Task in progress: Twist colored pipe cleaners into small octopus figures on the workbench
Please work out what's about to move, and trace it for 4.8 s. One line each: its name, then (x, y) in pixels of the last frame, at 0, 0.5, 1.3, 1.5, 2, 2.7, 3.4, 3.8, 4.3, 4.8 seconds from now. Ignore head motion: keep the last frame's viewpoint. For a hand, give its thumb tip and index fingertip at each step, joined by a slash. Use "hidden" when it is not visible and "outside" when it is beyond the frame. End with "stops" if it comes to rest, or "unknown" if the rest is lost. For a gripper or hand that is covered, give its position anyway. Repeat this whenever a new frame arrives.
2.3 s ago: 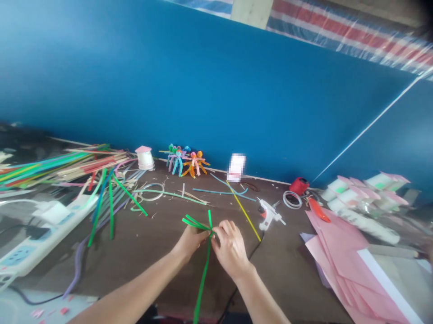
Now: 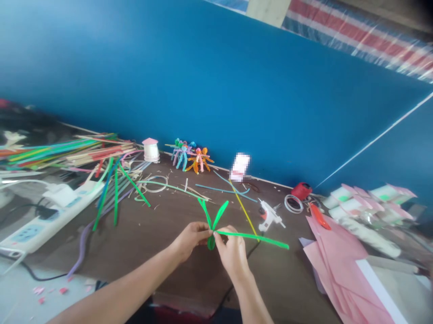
green pipe cleaner figure: (212, 231) (212, 232) (212, 238) (211, 239) (208, 246) (204, 248) (203, 248) (203, 253) stops
left hand: (215, 232)/(212, 236) (215, 233)/(212, 237) (214, 237)/(207, 242) (215, 239)/(208, 243) (211, 247)/(212, 241) (216, 230)/(212, 232) (217, 227)/(216, 230) (220, 231)/(215, 233) stops
right hand: (218, 232)/(215, 236) (215, 230)/(213, 232) (220, 221)/(216, 222) (223, 220)/(216, 223) (225, 224)/(220, 225) (250, 223)/(244, 216) (231, 223)/(225, 218) (231, 225)/(224, 218) (232, 226)/(225, 219) (226, 225)/(221, 225)

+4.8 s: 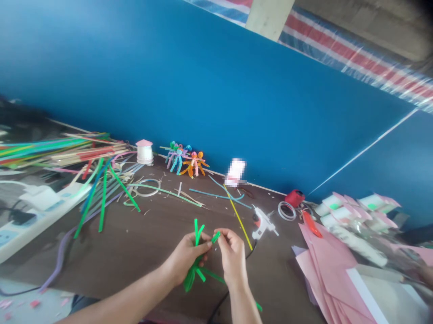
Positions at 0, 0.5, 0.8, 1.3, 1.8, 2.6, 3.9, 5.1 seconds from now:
left hand: (215, 242)/(209, 242) (215, 239)/(210, 240) (215, 242)/(211, 242) (215, 239)/(210, 241) (208, 231)/(209, 232) (213, 234)/(214, 242) (213, 233)/(212, 237) (211, 233)/(210, 241)
right hand: (219, 233)/(214, 233) (216, 235)/(216, 229) (217, 233)/(215, 232) (215, 236)/(216, 228) (221, 233)/(221, 230) (213, 231)/(210, 231) (215, 228)/(213, 234) (210, 227)/(209, 233)

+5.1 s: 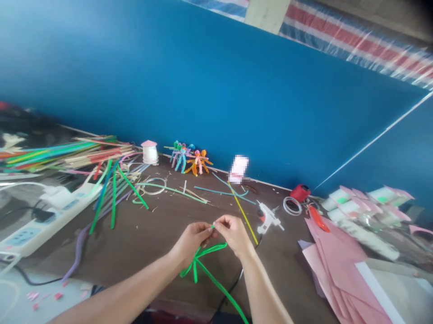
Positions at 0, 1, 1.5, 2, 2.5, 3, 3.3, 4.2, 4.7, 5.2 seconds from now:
green pipe cleaner figure: (196, 257) (195, 256) (198, 241) (201, 238) (207, 236) (207, 241) (206, 245) (207, 238) (207, 241) (206, 245)
left hand: (216, 228)/(215, 236) (214, 226)/(212, 234) (197, 213)/(198, 212) (204, 225)/(205, 218) (210, 238)/(208, 243) (208, 243)/(206, 245) (205, 246)/(204, 247) (201, 242)/(203, 244) (207, 243)/(203, 249) (204, 246)/(201, 252)
right hand: (215, 222)/(214, 228) (214, 221)/(212, 225) (221, 234)/(217, 234) (207, 243)/(202, 241) (212, 239)/(209, 241) (213, 241)/(208, 239) (212, 244)/(207, 248) (209, 242)/(207, 243) (210, 243)/(204, 241) (212, 245)/(209, 250)

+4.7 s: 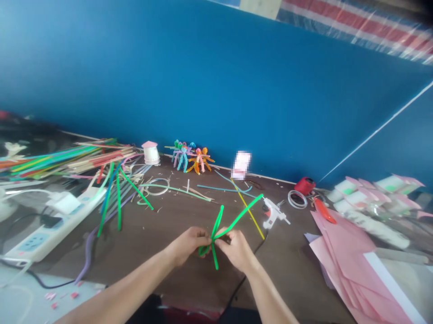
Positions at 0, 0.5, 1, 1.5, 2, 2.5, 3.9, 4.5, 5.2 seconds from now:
right hand: (216, 240)/(211, 239) (219, 242)/(216, 247) (219, 244)/(213, 246) (221, 244)/(212, 247) (220, 243)/(216, 239) (215, 250)/(212, 249) (218, 239)/(214, 240) (221, 238)/(217, 240) (220, 245)/(213, 247)

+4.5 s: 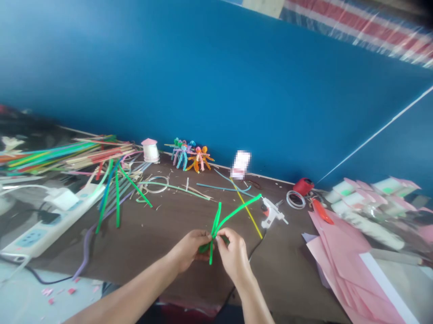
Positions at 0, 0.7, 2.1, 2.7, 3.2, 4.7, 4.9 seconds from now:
left hand: (215, 237)/(212, 242) (214, 242)/(210, 248) (216, 240)/(214, 245) (223, 233)/(222, 236) (213, 232)/(213, 236) (214, 241)/(214, 245) (214, 241)/(212, 247)
right hand: (220, 237)/(216, 238) (218, 243)/(211, 245) (217, 245)/(215, 241) (230, 238)/(229, 242) (218, 235)/(213, 229) (220, 240)/(212, 240) (220, 242)/(211, 242)

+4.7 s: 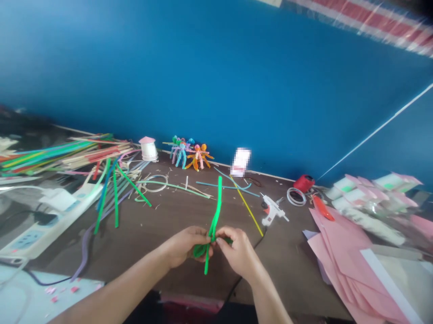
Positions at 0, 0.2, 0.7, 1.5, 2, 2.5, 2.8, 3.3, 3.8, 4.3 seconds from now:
green pipe cleaner figure: (211, 238) (211, 237) (210, 240) (213, 224) (212, 233) (213, 235) (211, 229) (211, 228) (212, 226) (206, 218)
left hand: (214, 240)/(214, 244) (214, 240)/(213, 246) (212, 240)/(207, 243) (212, 221)/(211, 228) (213, 232)/(213, 237) (210, 240)/(208, 248) (210, 228)/(208, 238) (212, 228)/(212, 229) (212, 225)/(212, 227) (204, 220)/(204, 221)
right hand: (220, 239)/(212, 239) (220, 241)/(211, 241) (223, 241)/(208, 240) (216, 234)/(212, 237) (216, 242)/(219, 250) (224, 233)/(221, 237) (221, 237)/(214, 241) (222, 238)/(218, 244) (223, 232)/(220, 235) (249, 224)/(242, 222)

